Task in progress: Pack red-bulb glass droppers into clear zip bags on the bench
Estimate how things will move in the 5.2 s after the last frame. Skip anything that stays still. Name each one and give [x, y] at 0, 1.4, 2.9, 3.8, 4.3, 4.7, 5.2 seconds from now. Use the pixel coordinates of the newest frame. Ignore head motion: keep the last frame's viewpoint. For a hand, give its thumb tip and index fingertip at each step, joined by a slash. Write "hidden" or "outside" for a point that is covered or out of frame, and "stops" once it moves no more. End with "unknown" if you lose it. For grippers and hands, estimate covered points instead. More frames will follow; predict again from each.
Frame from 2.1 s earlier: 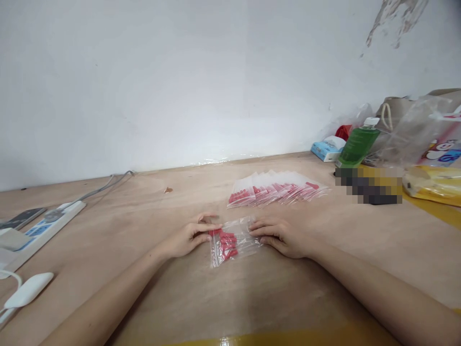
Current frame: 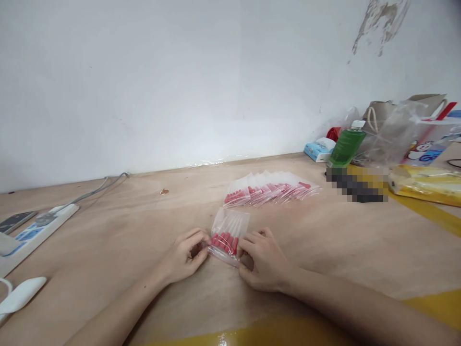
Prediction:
clear zip bag of droppers: [228, 236] [228, 233] [208, 208] [212, 199] [214, 200] stops
left hand: [209, 248]/[210, 248] [217, 251]/[219, 250] [208, 228]/[214, 214] [212, 216]/[216, 213] [220, 214]/[220, 217] [214, 214]/[217, 214] [217, 214]/[220, 213]
right hand: [244, 265]/[242, 258] [238, 254]/[233, 250] [235, 211]/[233, 204] [227, 207]/[229, 211] [225, 208]/[227, 212] stops

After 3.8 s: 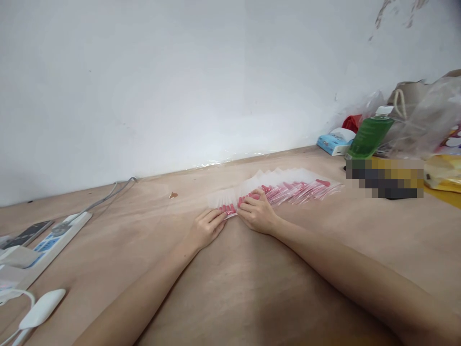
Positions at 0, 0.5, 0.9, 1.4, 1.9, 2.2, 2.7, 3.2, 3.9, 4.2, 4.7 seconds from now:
clear zip bag of droppers: [224, 204] [227, 204] [229, 204] [228, 206] [225, 206] [222, 208] [222, 212] [194, 210] stops
clear zip bag of droppers: hidden hidden hidden hidden hidden hidden [250, 198] [235, 203] stops
left hand: [225, 221]/[229, 217] [233, 218]/[233, 221] [227, 218]/[230, 218] [230, 219]/[233, 218] [225, 218]/[225, 220] [209, 224]/[211, 226] [229, 231]/[228, 210] [207, 223]/[207, 207] [227, 220]/[228, 217] [224, 218]/[226, 219] [236, 219]/[239, 216]
right hand: [241, 211]/[243, 214] [238, 212]/[240, 216] [239, 211]/[240, 212] [237, 212]/[238, 215] [236, 212]/[238, 215] [237, 212]/[238, 215] [243, 217]/[242, 204] [244, 215]/[237, 209] [254, 206]/[252, 211] [254, 207]/[253, 213] [247, 213]/[249, 216]

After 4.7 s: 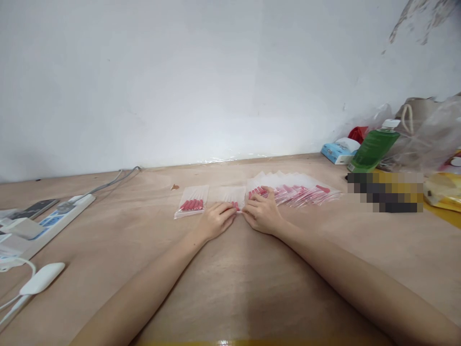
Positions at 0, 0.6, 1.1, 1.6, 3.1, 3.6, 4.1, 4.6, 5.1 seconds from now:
clear zip bag of droppers: [231, 200] [231, 201] [230, 202] [230, 202] [199, 199] stops
clear zip bag of droppers: hidden hidden hidden [258, 189] [238, 197] stops
left hand: [233, 214]/[236, 211] [237, 215]/[235, 217] [226, 216]/[226, 217] [217, 214]/[219, 215] [237, 216]/[239, 212] [236, 211]/[237, 209] [243, 209]/[243, 209] [243, 209]/[241, 212] [234, 211]/[233, 213]
right hand: [244, 210]/[246, 213] [243, 211]/[244, 216] [246, 210]/[244, 213] [247, 210]/[249, 214] [253, 206]/[251, 207] [253, 204]/[252, 207] [251, 205]/[252, 209] [249, 206]/[250, 209] [254, 205]/[253, 208]

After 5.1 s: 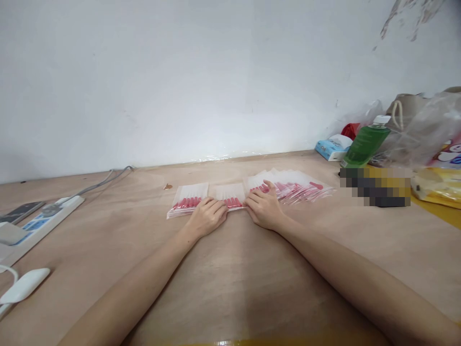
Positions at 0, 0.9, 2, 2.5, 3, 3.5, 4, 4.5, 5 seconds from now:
clear zip bag of droppers: [230, 197] [207, 194] [191, 198] stops
clear zip bag of droppers: hidden [258, 188] [235, 195] [236, 194] [238, 195] [239, 196] [238, 198] [238, 197] [224, 191]
left hand: [227, 210]/[226, 212] [196, 202]/[201, 204] [233, 212]/[237, 210] [233, 211]/[233, 209] [228, 208]/[229, 209] [232, 210]/[229, 211] [231, 211]/[229, 212] [228, 210]/[225, 213] [212, 201]/[216, 205]
right hand: [247, 204]/[247, 206] [254, 199]/[256, 191] [254, 203]/[253, 205] [254, 201]/[254, 205] [253, 202]/[254, 205] [237, 206]/[238, 209] [239, 206]/[242, 209] [251, 204]/[258, 207] [256, 201]/[260, 196]

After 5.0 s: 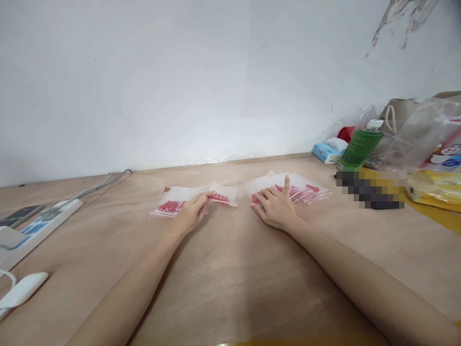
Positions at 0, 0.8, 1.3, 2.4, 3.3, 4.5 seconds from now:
clear zip bag of droppers: [222, 194] [196, 201] stops
clear zip bag of droppers: [262, 191] [235, 199] stops
left hand: [210, 204]/[214, 208] [229, 219]/[232, 212] [232, 211]/[235, 210] [229, 208]/[228, 212] [233, 211]/[235, 212] [231, 212]/[233, 210]
right hand: [253, 203]/[258, 199] [253, 212]/[250, 205] [255, 202]/[255, 205] [259, 201]/[259, 206] [238, 208]/[240, 211] [248, 207]/[248, 210]

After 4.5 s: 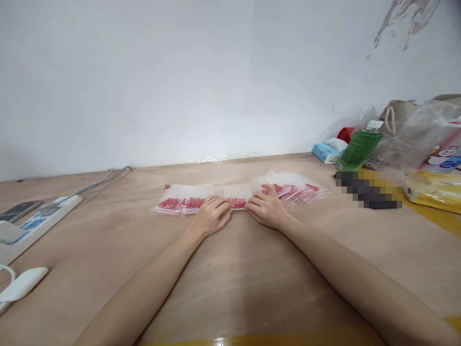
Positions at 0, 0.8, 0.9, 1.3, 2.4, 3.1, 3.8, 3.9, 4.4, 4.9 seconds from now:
clear zip bag of droppers: [237, 197] [237, 198] [238, 198] [232, 196] [233, 197] [238, 195] [216, 195] [213, 198] [205, 199] [203, 198]
clear zip bag of droppers: hidden hidden hidden hidden hidden hidden [268, 187] [268, 189] [242, 196] [242, 195]
left hand: [232, 210]/[234, 207] [237, 209]/[239, 211] [237, 209]/[240, 210] [230, 209]/[231, 210] [237, 209]/[240, 210] [228, 206]/[229, 207] [206, 203]/[211, 205] [203, 208]/[206, 207] [210, 215]/[212, 202] [236, 214]/[242, 209]
right hand: [249, 204]/[248, 208] [242, 206]/[244, 211] [242, 206]/[243, 210] [251, 203]/[252, 204] [244, 206]/[244, 207] [253, 202]/[254, 204] [257, 196]/[262, 188] [258, 197]/[264, 192] [244, 217]/[239, 196] [259, 205]/[255, 206]

